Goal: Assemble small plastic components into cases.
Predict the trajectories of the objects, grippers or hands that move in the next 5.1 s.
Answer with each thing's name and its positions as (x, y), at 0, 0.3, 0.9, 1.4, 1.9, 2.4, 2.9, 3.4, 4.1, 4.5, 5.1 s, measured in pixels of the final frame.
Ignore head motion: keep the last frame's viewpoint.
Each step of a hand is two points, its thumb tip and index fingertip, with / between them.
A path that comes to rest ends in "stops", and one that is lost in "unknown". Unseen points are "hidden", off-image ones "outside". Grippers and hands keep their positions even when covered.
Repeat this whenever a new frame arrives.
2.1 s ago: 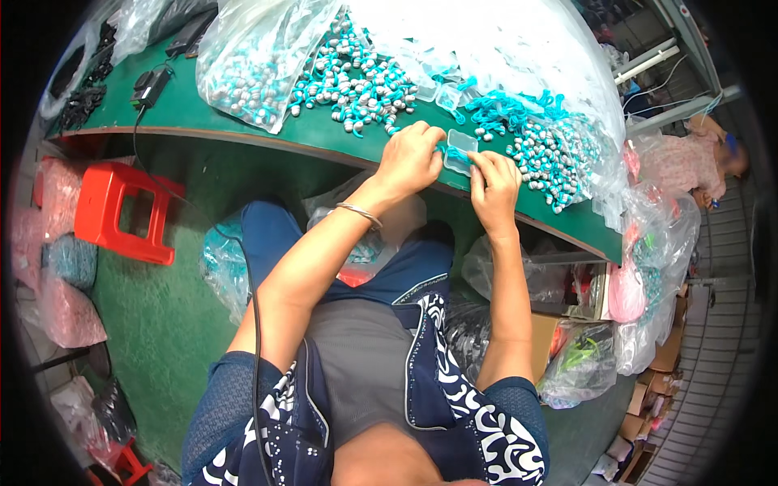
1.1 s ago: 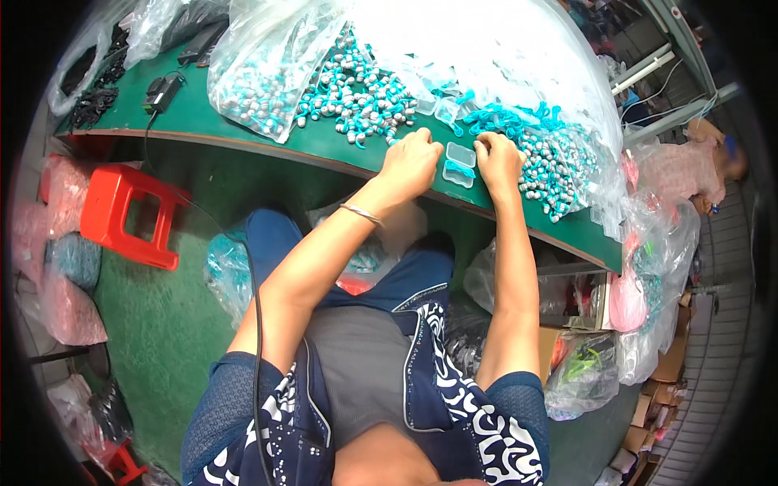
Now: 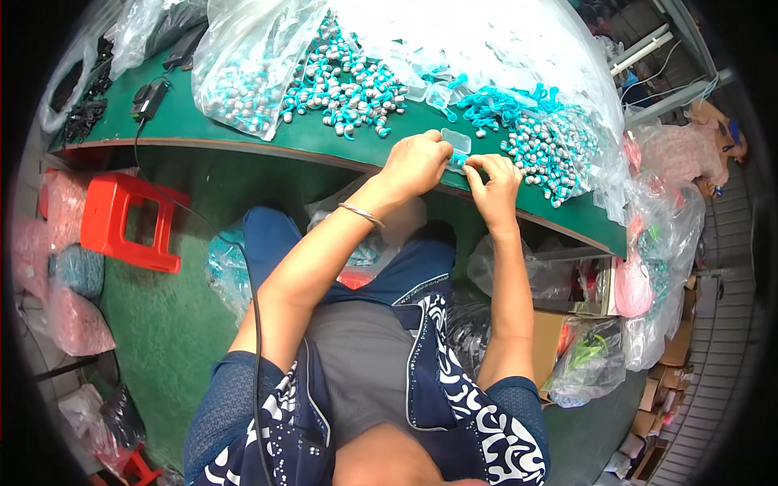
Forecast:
clear plastic case: (456, 151) (456, 151) (458, 152) (458, 154) (455, 162) (448, 183) (420, 214) hidden hidden hidden hidden
clear plastic case: (439, 95) (439, 95) (439, 95) (439, 95) (439, 95) (439, 95) (442, 102) (437, 109) (435, 139) stops
left hand: (443, 159)/(445, 153) (442, 161)/(445, 150) (443, 168)/(443, 152) (441, 179)/(445, 152) (443, 182)/(444, 153) (436, 191)/(440, 172) (414, 221)/(406, 210) (387, 238)/(383, 231) (392, 139)/(392, 131) (410, 145)/(409, 134) (423, 155)/(422, 129)
right hand: (467, 167)/(471, 166) (465, 169)/(468, 166) (471, 150)/(473, 138) (468, 155)/(472, 138) (460, 178)/(467, 165) (448, 190)/(455, 174) (437, 114)/(439, 101) (451, 122)/(442, 120) (458, 114)/(457, 108) (457, 129)/(457, 121) (440, 146)/(441, 138)

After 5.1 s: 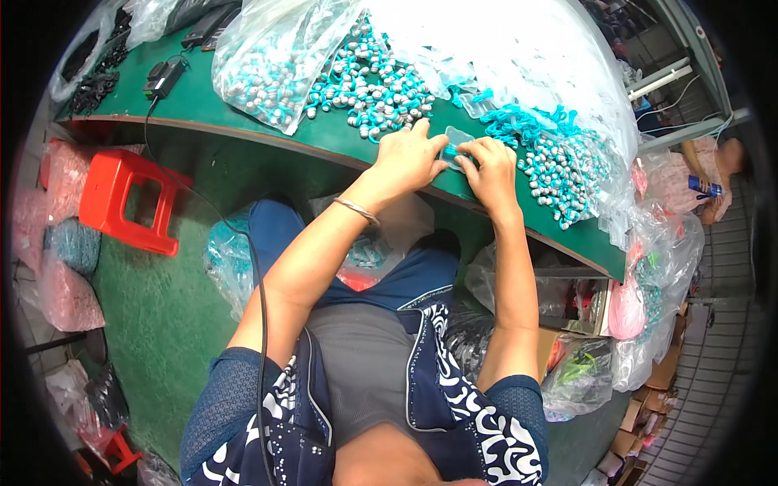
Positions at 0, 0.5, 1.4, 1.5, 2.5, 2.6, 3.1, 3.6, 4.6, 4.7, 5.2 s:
clear plastic case: (456, 146) (457, 148) (457, 148) (457, 148) (457, 148) (457, 148) (460, 146) (461, 149) (460, 163) stops
teal and grey earplug: hidden hidden (488, 170) (489, 169) (466, 163) (465, 163) (467, 161) hidden hidden hidden hidden
teal and grey earplug: hidden hidden (427, 151) (431, 149) hidden hidden (453, 157) hidden hidden hidden hidden
left hand: (441, 166)/(443, 139) (430, 157)/(433, 138) (425, 151)/(425, 145) (425, 151)/(424, 144) (445, 157)/(448, 150) (446, 158)/(448, 150) (446, 155)/(446, 143) (447, 156)/(445, 145) (446, 171)/(455, 145) (447, 171)/(456, 147) (448, 167)/(446, 156)
right hand: (459, 158)/(460, 150) (517, 153)/(515, 149) (491, 175)/(494, 165) (490, 175)/(494, 166) (467, 165)/(470, 162) (466, 165)/(468, 163) (465, 164)/(472, 151) (478, 147)/(478, 135) (468, 173)/(471, 158) (465, 177)/(469, 160) (458, 171)/(461, 157)

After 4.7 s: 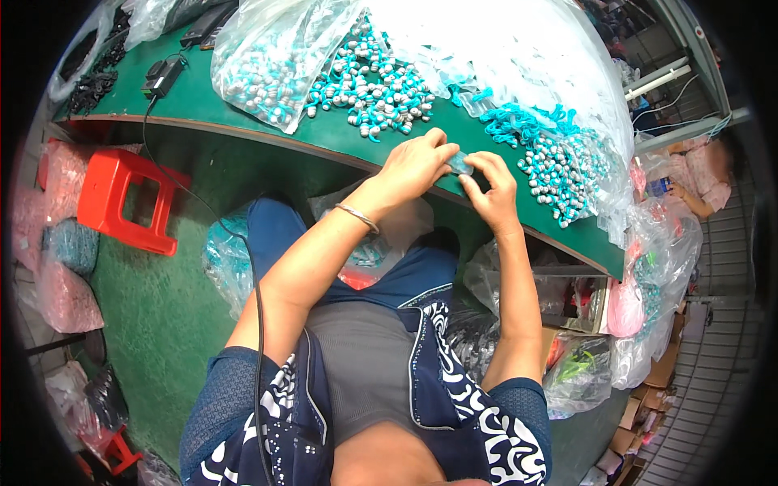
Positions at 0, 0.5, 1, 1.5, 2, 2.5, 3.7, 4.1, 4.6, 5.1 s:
clear plastic case: (459, 164) (456, 161) (440, 217) (445, 185) (445, 189) (427, 188) hidden hidden hidden hidden
clear plastic case: (474, 103) (474, 103) (473, 104) (468, 131) (467, 134) (467, 134) (475, 134) (460, 153) (447, 168) (449, 170)
left hand: (447, 170)/(456, 146) (448, 165)/(446, 154) (432, 233)/(433, 207) (435, 201)/(437, 173) (436, 196)/(438, 179) (418, 200)/(422, 178) (367, 251)/(370, 246) (418, 174)/(422, 162) (432, 160)/(433, 146) (432, 158)/(444, 147)
right hand: (465, 175)/(469, 158) (458, 170)/(461, 156) (467, 114)/(476, 101) (466, 147)/(474, 130) (443, 193)/(451, 175) (456, 161)/(453, 149) (484, 135)/(486, 121) (472, 143)/(469, 136) (471, 161)/(472, 159) (477, 146)/(475, 135)

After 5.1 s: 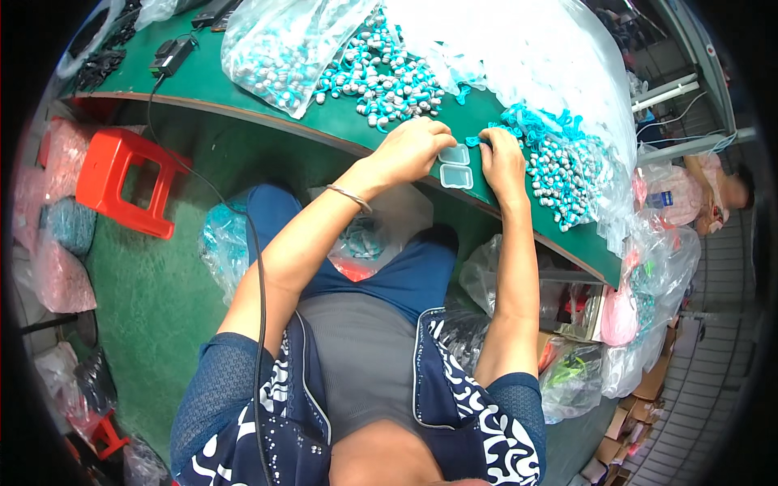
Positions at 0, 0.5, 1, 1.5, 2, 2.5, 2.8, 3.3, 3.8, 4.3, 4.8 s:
coiled teal cord: (474, 141) (468, 152) (448, 161) (445, 160) (454, 162) (454, 162) (454, 162) (454, 162) hidden hidden hidden
teal and grey earplug: hidden hidden hidden hidden hidden (418, 143) (412, 141) (445, 161) (452, 164) (452, 163) hidden
teal and grey earplug: hidden hidden hidden hidden hidden (527, 165) (510, 165) (474, 166) (464, 169) stops
left hand: (438, 153)/(451, 143) (444, 181)/(452, 148) (446, 181)/(454, 146) (446, 179)/(451, 146) (392, 127)/(398, 110) (412, 140)/(405, 135) (405, 142)/(407, 137) (439, 163)/(439, 156) (443, 166)/(445, 156) (446, 165)/(452, 155) (444, 172)/(454, 156)
right hand: (483, 145)/(483, 134) (478, 160)/(481, 153) (455, 168)/(457, 162) (456, 168)/(457, 162) (482, 161)/(481, 153) (532, 161)/(532, 157) (525, 147)/(518, 140) (473, 172)/(476, 161) (465, 173)/(467, 168) (464, 172)/(470, 171) (476, 157)/(477, 150)

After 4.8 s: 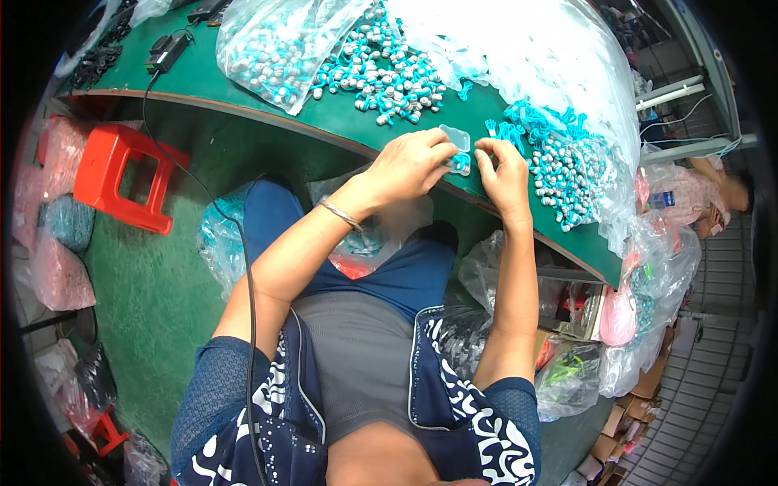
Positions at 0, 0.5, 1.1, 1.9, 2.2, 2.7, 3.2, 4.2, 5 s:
clear plastic case: hidden hidden hidden (479, 107) (480, 143) (459, 152) stops
coiled teal cord: (464, 89) (464, 89) (464, 89) (464, 89) (464, 89) (464, 89) (469, 96) (453, 153) (458, 156)
left hand: (444, 170)/(455, 154) (442, 174)/(453, 145) (443, 168)/(445, 156) (375, 243)/(374, 232) (399, 240)/(403, 230) (448, 178)/(454, 152) (446, 167)/(453, 138) (445, 171)/(448, 142) (442, 139)/(447, 120)
right hand: (477, 154)/(479, 147) (469, 146)/(474, 136) (453, 172)/(456, 156) (485, 121)/(491, 100) (482, 149)/(494, 134) (482, 120)/(485, 120) (473, 102)/(476, 100) (466, 160)/(466, 155) (469, 124)/(472, 113)

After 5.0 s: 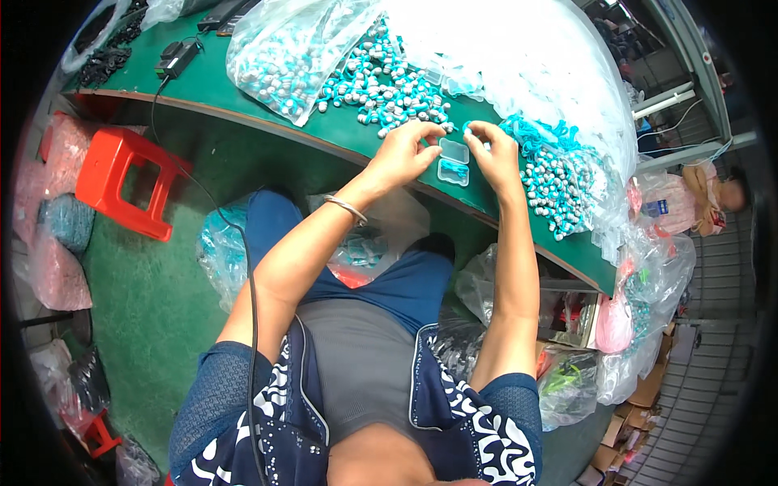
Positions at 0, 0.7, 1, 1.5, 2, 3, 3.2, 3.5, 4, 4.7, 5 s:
clear plastic case: (453, 162) (453, 162) (453, 162) (453, 162) (453, 162) (453, 160) (452, 161) (455, 164) (457, 165) (454, 175) (443, 181)
teal and grey earplug: hidden hidden hidden (492, 179) (490, 187) (462, 174) hidden hidden hidden hidden hidden
left hand: (439, 151)/(444, 133) (437, 151)/(436, 138) (424, 164)/(425, 155) (424, 162)/(422, 153) (433, 168)/(434, 159) (446, 174)/(447, 152) (443, 184)/(446, 160) (445, 184)/(449, 164) (443, 185)/(445, 170) (446, 176)/(443, 166) (442, 184)/(435, 175)
right hand: (464, 137)/(468, 127) (504, 164)/(503, 157) (526, 178)/(522, 171) (493, 183)/(496, 173) (492, 192)/(494, 187) (472, 154)/(471, 142) (461, 153)/(463, 140) (462, 159)/(468, 144) (466, 160)/(473, 149) (453, 182)/(456, 167) (448, 183)/(445, 175)

